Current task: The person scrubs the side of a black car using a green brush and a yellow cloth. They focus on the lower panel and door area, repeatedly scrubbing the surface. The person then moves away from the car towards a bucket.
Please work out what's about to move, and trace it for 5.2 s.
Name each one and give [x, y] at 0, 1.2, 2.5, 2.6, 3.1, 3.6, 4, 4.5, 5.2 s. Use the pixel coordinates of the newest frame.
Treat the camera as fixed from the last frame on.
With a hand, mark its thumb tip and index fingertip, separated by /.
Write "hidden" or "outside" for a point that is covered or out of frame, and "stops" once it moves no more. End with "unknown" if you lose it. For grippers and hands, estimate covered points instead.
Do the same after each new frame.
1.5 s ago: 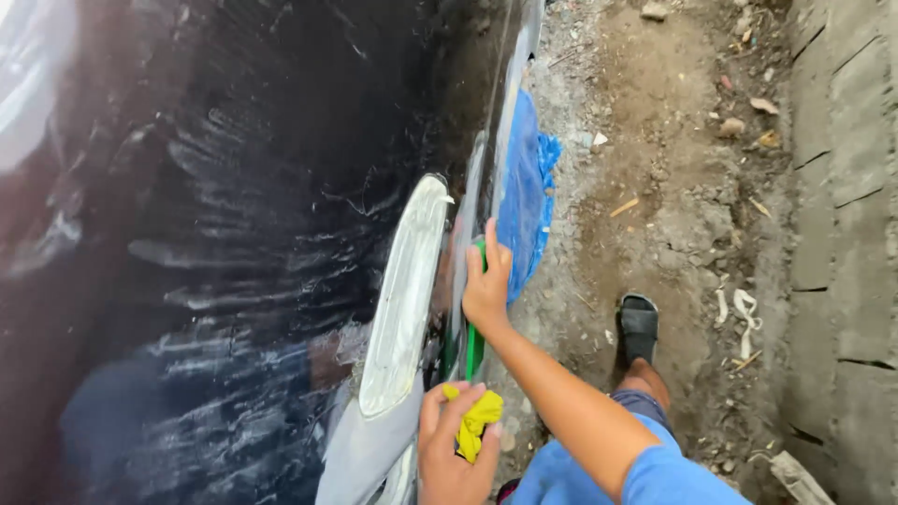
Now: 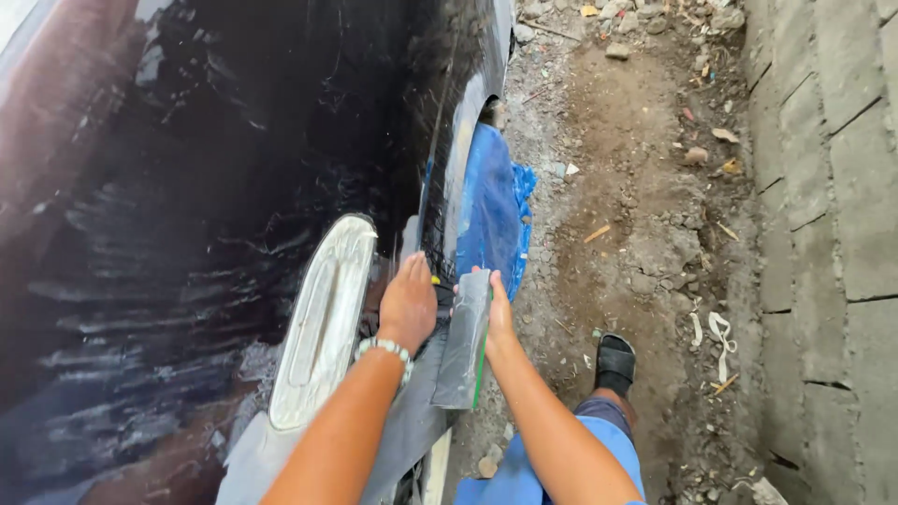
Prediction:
green sanding block with gray sandpaper: [464, 341] [503, 385] [539, 402] [540, 402] [508, 382] [487, 421] [512, 405] [501, 424] [452, 396]
yellow cloth bunched with gray rag: [435, 281] [444, 230] [464, 266] hidden hidden hidden hidden hidden [447, 449]
left hand: [433, 296]/[424, 273] [448, 250]/[436, 234] [479, 271]/[465, 254] [448, 218]/[448, 218] [456, 370]/[448, 338] [485, 370]/[473, 340] [430, 252]/[424, 239] [446, 423]/[440, 408] [449, 460]/[429, 405]
right hand: [496, 269]/[471, 263] [505, 301]/[480, 297] [555, 314]/[510, 307] [555, 312]/[510, 305] [524, 297]/[485, 291] [508, 340]/[471, 339] [548, 322]/[504, 307] [515, 344]/[484, 341] [439, 373]/[458, 351]

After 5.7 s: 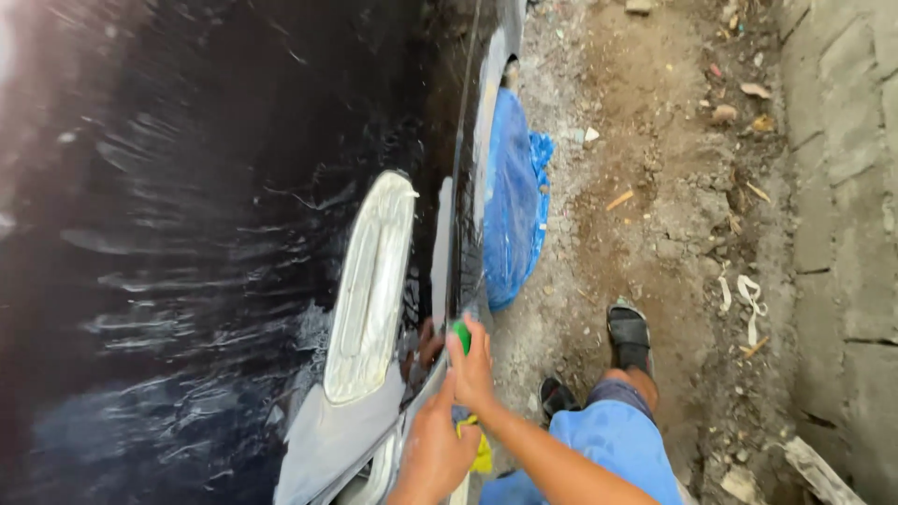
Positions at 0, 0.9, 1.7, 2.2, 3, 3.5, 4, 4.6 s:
green sanding block with gray sandpaper: [459, 362] [459, 347] [450, 338] [455, 353] [468, 346] [469, 327] [469, 318] [464, 333]
yellow cloth bunched with gray rag: [477, 446] [474, 419] [482, 431] [478, 439] [485, 424] [482, 379] [480, 367] [491, 404]
left hand: [468, 423]/[448, 361] [460, 406]/[460, 386] [491, 432]/[477, 412] [480, 426]/[468, 406] [481, 406]/[475, 388] [488, 365]/[479, 350] [486, 359]/[478, 344] [477, 392]/[475, 371]
right hand: [451, 343]/[468, 319] [453, 335]/[465, 314] [446, 325]/[460, 306] [450, 338]/[463, 319] [457, 333]/[466, 314] [462, 310]/[468, 290] [460, 314]/[464, 290] [458, 317]/[468, 298]

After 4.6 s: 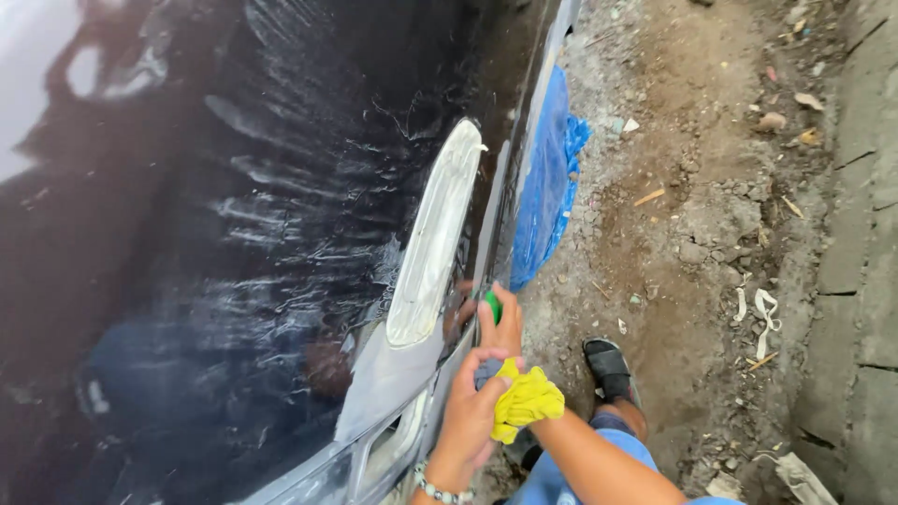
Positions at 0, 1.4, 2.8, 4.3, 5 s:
green sanding block with gray sandpaper: [488, 323] [487, 344] [489, 347] [492, 322] [492, 337]
yellow cloth bunched with gray rag: [522, 398] [487, 433] [476, 431] [489, 409] [486, 420]
left hand: [508, 385]/[507, 362] [458, 403]/[501, 401] [448, 408]/[481, 396] [441, 436]/[479, 418] [455, 399]/[485, 385]
right hand: [485, 306]/[497, 288] [478, 340]/[492, 306] [486, 326]/[492, 296] [487, 297]/[489, 268] [491, 308]/[497, 279]

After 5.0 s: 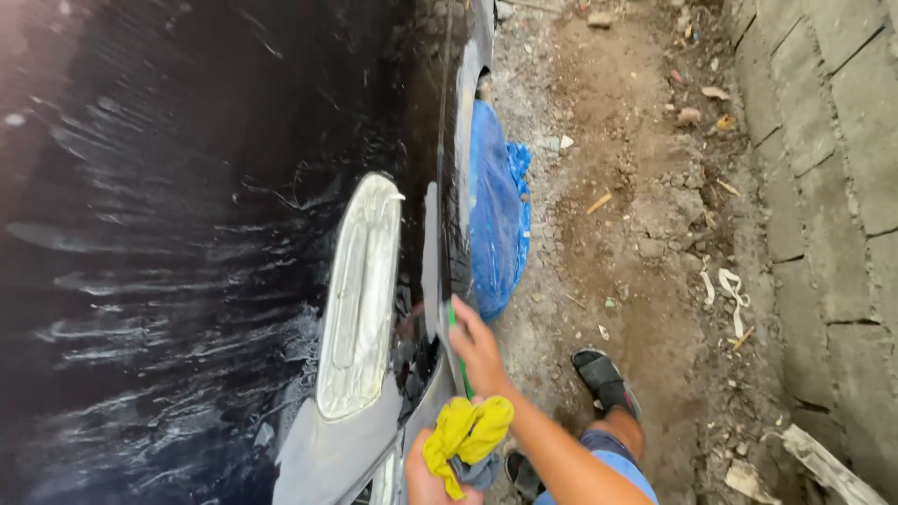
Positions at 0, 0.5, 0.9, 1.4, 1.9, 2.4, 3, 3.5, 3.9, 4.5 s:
green sanding block with gray sandpaper: [459, 353] [456, 328] [447, 307] [429, 343] [423, 339] [433, 371] [385, 416] [376, 390] [412, 378] [382, 383]
yellow cloth bunched with gray rag: [467, 438] [475, 451] [463, 430] [464, 444] [467, 429] [469, 470] outside outside outside outside
left hand: [433, 424]/[460, 402] [434, 434]/[461, 405] [425, 433]/[450, 409] [416, 418]/[447, 387] [429, 408]/[460, 384] [417, 454]/[458, 433] outside outside outside outside
right hand: [451, 325]/[453, 295] [438, 301]/[453, 262] [432, 265]/[452, 226] [421, 289]/[441, 247] [418, 311]/[436, 271] [427, 362]/[443, 318] [373, 436]/[385, 391] [367, 410]/[362, 377] [393, 412]/[391, 379] [371, 432]/[371, 388]

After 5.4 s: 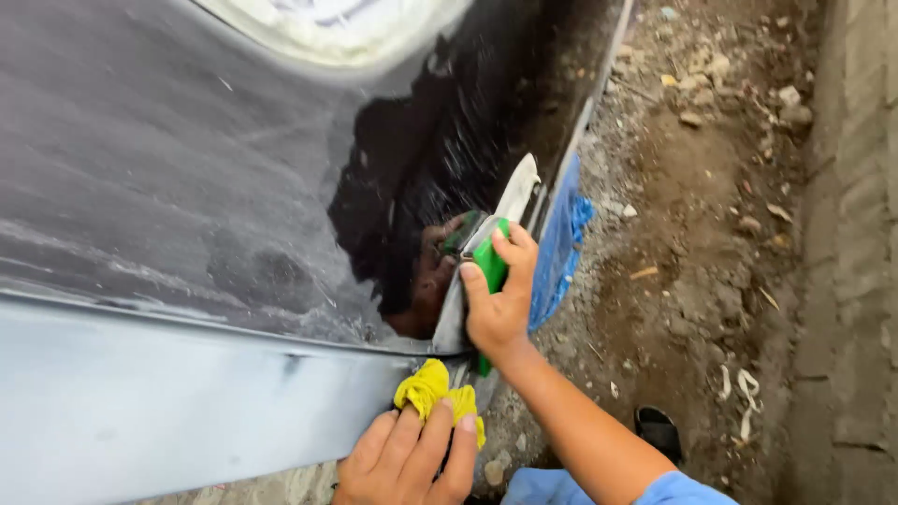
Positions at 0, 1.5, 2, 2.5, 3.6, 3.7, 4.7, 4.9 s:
green sanding block with gray sandpaper: [487, 274] [462, 347] [461, 287] [454, 349] [482, 307] [485, 296] [466, 336] [487, 284]
yellow cloth bunched with gray rag: [438, 398] [439, 437] [439, 432] [438, 428] [443, 424] [444, 414] [437, 436] [441, 418]
left hand: [470, 431]/[466, 434] [466, 455]/[464, 460] [466, 454]/[466, 459] [460, 461]/[460, 453] [467, 440]/[462, 442] [465, 442]/[462, 444] [460, 456]/[455, 458] [464, 459]/[457, 458]
right hand: [470, 266]/[499, 236] [446, 342]/[465, 312] [432, 318]/[465, 285] [422, 377]/[453, 338] [455, 324]/[484, 293] [458, 310]/[488, 279] [444, 331]/[475, 296] [464, 282]/[495, 254]

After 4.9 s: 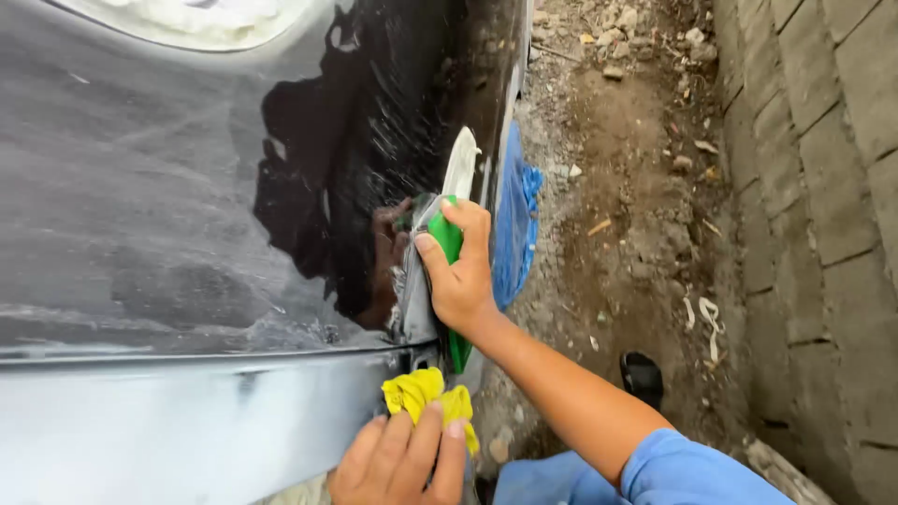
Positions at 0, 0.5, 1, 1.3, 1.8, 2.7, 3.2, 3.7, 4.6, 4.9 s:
green sanding block with gray sandpaper: [445, 267] [446, 339] [488, 331] [542, 360] [550, 320] [506, 337] [492, 372] [505, 383] [489, 378] [466, 339]
yellow cloth bunched with gray rag: [428, 401] [439, 409] [442, 382] [456, 366] [457, 350] [451, 361] hidden hidden hidden hidden
left hand: [459, 433]/[450, 434] [468, 427]/[462, 427] [469, 395]/[461, 393] [477, 370]/[472, 363] [473, 351]/[476, 346] [475, 368]/[476, 361] [461, 348]/[456, 323] [451, 300]/[443, 269] [441, 283]/[430, 281] [467, 294]/[465, 279]
right hand: [423, 270]/[446, 237] [422, 347]/[440, 310] [473, 352]/[481, 313] [506, 299]/[497, 299] [520, 255]/[506, 275] [485, 306]/[495, 269] [471, 327]/[486, 287] [491, 318]/[484, 298] [469, 321]/[491, 281] [443, 324]/[473, 262]

